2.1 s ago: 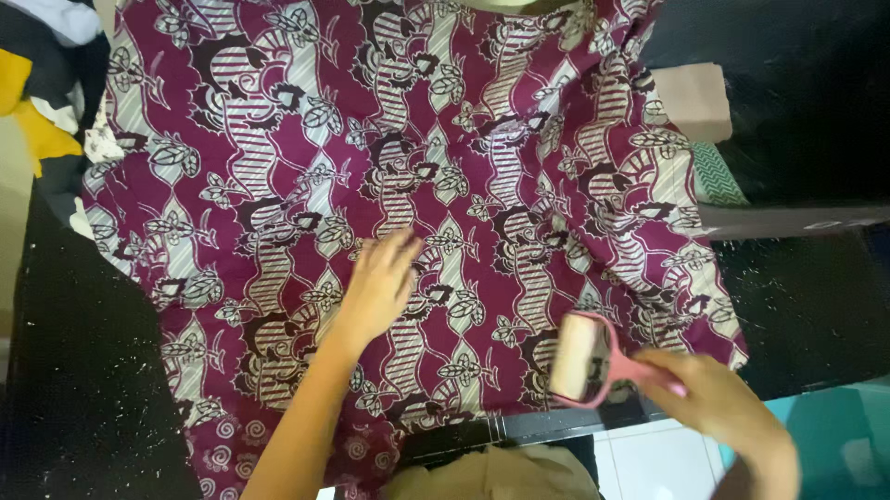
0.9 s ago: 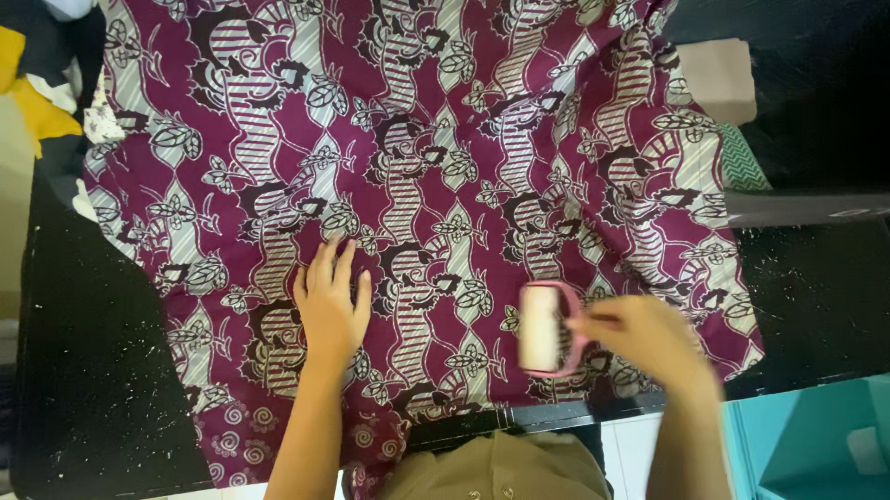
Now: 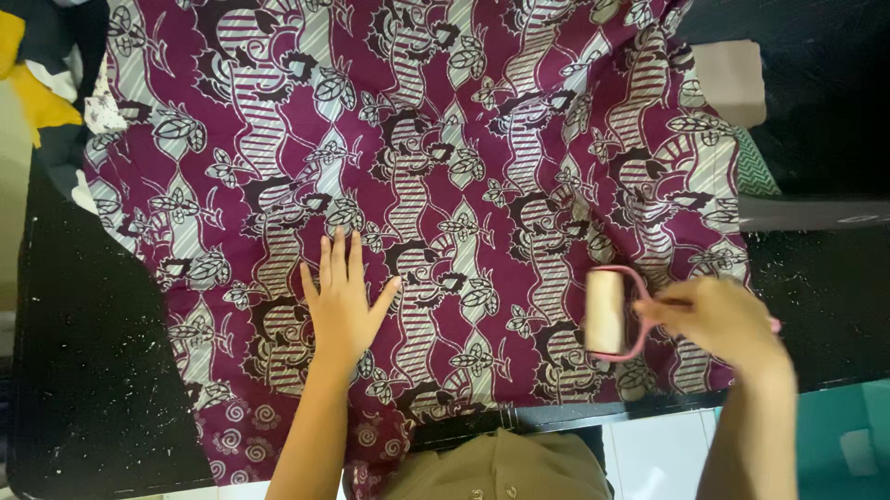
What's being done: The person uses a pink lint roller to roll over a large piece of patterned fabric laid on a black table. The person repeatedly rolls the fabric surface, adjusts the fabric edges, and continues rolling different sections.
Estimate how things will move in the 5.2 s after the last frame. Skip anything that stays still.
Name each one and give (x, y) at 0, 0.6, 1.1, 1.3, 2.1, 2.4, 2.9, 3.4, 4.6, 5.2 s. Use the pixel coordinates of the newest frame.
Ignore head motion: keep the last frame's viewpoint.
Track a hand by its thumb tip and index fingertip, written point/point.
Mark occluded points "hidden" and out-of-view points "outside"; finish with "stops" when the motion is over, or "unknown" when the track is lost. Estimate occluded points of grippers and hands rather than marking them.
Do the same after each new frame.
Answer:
pink lint roller: (626, 314) (427, 294) (586, 295) (460, 298) (432, 314) (622, 323) (405, 330) (602, 315) (458, 296) (426, 165)
left hand: (399, 279)/(352, 234) (365, 271)/(350, 233) (284, 306)/(261, 267) (219, 332)/(190, 293) (206, 328)/(183, 294) (231, 324)/(192, 294) (344, 245)/(342, 211) (341, 244)/(336, 208) (358, 249)/(334, 205) (367, 258)/(344, 209)
right hand: (627, 307)/(646, 314) (436, 288)/(454, 289) (589, 290)/(602, 294) (469, 300)/(486, 298) (442, 316)/(455, 311) (623, 319)/(640, 331) (423, 329)/(437, 330) (610, 311)/(630, 322) (461, 332)/(469, 308) (441, 213)/(442, 174)

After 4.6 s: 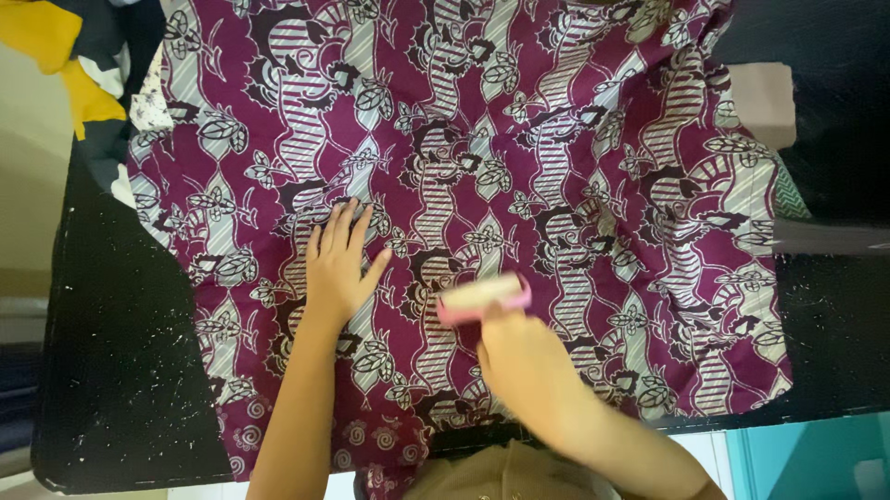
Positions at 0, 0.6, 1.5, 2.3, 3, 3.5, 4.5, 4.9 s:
pink lint roller: (485, 301) (458, 172) (531, 141) (548, 225) (605, 373) (575, 256) (476, 405) (654, 364)
left hand: (387, 251)/(367, 207) (396, 260)/(377, 211) (395, 257)/(377, 208) (395, 256)/(377, 207) (395, 255)/(377, 206) (389, 255)/(373, 205) (325, 319)/(304, 272) (246, 329)/(217, 290)
right hand: (487, 337)/(496, 313) (470, 219)/(473, 181) (529, 186)/(545, 152) (553, 259)/(562, 244) (616, 405)/(618, 385) (575, 296)/(588, 271) (496, 402)/(518, 389) (658, 363)/(675, 376)

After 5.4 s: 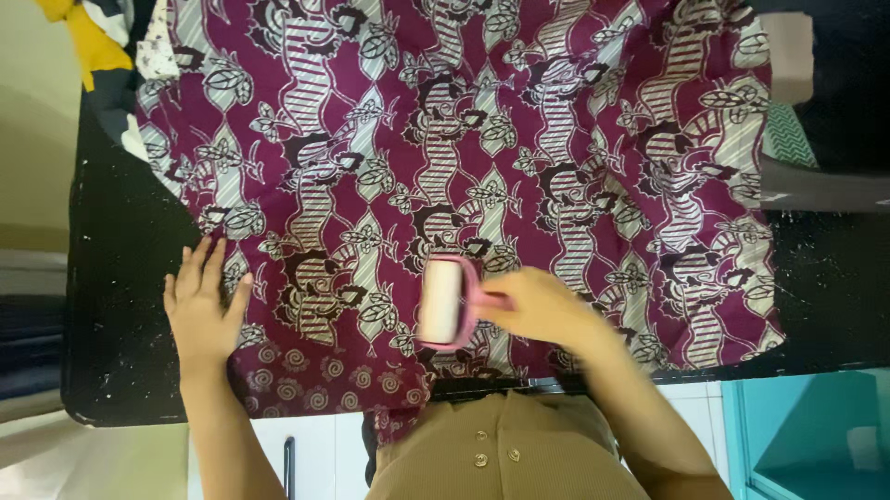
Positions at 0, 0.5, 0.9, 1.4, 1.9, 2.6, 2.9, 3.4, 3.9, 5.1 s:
pink lint roller: (458, 301) (366, 298) (560, 301) (299, 295) (409, 281) (524, 277) (354, 244) (430, 239) (611, 272) (617, 277)
left hand: (250, 276)/(221, 242) (232, 277)/(199, 272) (223, 277)/(208, 283) (222, 278)/(198, 273) (227, 278)/(193, 271) (271, 247)/(262, 224) (268, 249)/(261, 221) (257, 250)/(259, 219) (252, 249)/(256, 218) (264, 245)/(258, 215)
right hand: (478, 314)/(485, 308) (382, 309)/(391, 302) (572, 304)/(586, 311) (315, 303)/(334, 302) (421, 285)/(440, 292) (551, 284)/(548, 290) (367, 252)/(385, 252) (444, 237)/(456, 240) (629, 272)/(633, 277) (629, 276)/(642, 277)

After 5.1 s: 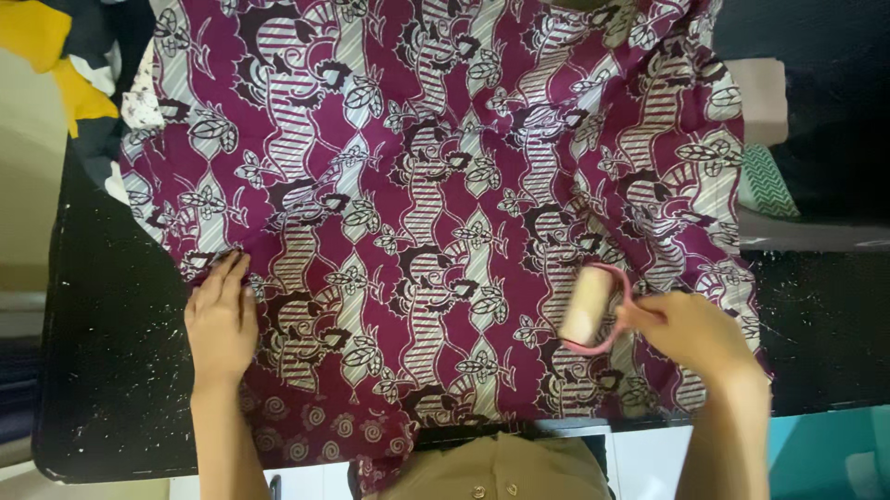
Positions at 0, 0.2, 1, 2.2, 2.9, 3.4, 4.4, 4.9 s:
pink lint roller: (602, 310) (592, 305) (432, 164) (469, 199) (500, 207) (526, 243) (535, 153) (594, 303)
left hand: (251, 287)/(246, 257) (309, 265)/(308, 246) (376, 236)/(371, 210) stops
right hand: (613, 309)/(627, 308) (611, 309)/(623, 306) (445, 204)/(430, 169) (472, 240)/(463, 204) (503, 234)/(491, 211) (535, 279)/(551, 255) (544, 162)/(531, 179) (628, 336)/(609, 340)

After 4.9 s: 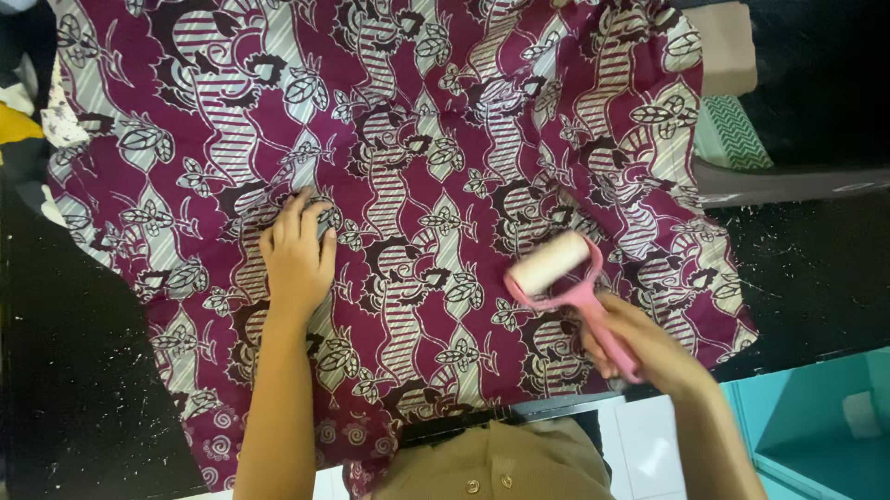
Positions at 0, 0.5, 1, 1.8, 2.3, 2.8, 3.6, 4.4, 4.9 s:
pink lint roller: (563, 279) (501, 268) (576, 274) (457, 368) (604, 336) (507, 330) (580, 324) (319, 365) (492, 342)
maroon patterned batik fabric: (402, 178) (402, 178) (402, 178) (402, 178) (402, 178) (402, 178) (392, 180) (378, 192) (376, 188)
left hand: (331, 232)/(325, 205) (331, 233)/(324, 205) (331, 232)/(325, 205) (327, 232)/(320, 205) (329, 233)/(322, 205) (307, 248)/(310, 236) (170, 333)/(155, 345) (147, 345)/(117, 340) (142, 345)/(146, 331)
right hand: (598, 309)/(581, 315) (521, 280)/(533, 279) (601, 280)/(597, 277) (479, 365)/(502, 351) (617, 335)/(639, 346) (525, 332)/(541, 335) (586, 327)/(617, 343) (334, 368)/(349, 367) (508, 350)/(508, 314)

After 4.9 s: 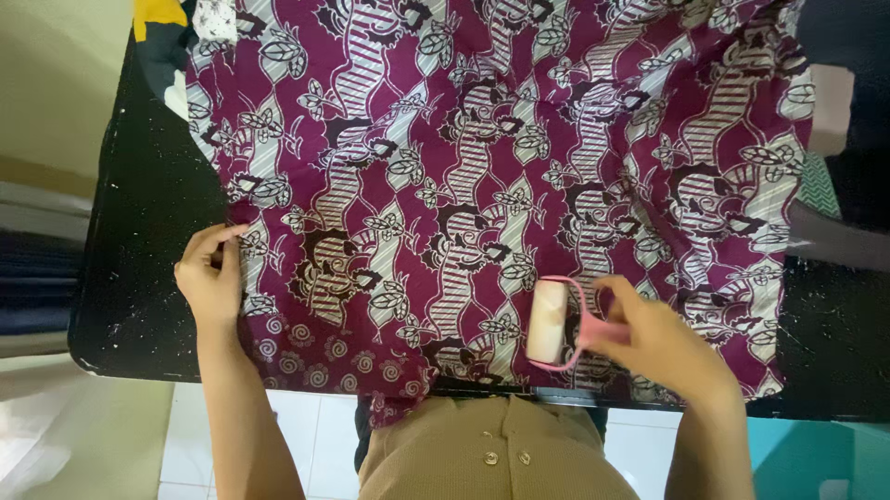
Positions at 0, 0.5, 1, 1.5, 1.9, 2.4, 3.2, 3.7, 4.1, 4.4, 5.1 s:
pink lint roller: (566, 325) (335, 285) (330, 280) (604, 326) (500, 288) (290, 206) (657, 320) (422, 279) (467, 279) (668, 309) (483, 254)
left hand: (233, 238)/(241, 225) (220, 237)/(232, 227) (222, 238)/(239, 228) (269, 237)/(257, 229) (303, 236)/(279, 202) (252, 238)/(258, 203) (304, 229)/(277, 197) (347, 219)/(324, 182) stops
right hand: (583, 336)/(587, 303) (374, 303)/(349, 293) (357, 295)/(344, 293) (635, 352)/(630, 322) (531, 314)/(522, 304) (304, 217)/(324, 220) (676, 326)/(685, 320) (439, 279)/(449, 285) (487, 283)/(493, 283) (688, 315)/(688, 317) (510, 260)/(518, 260)

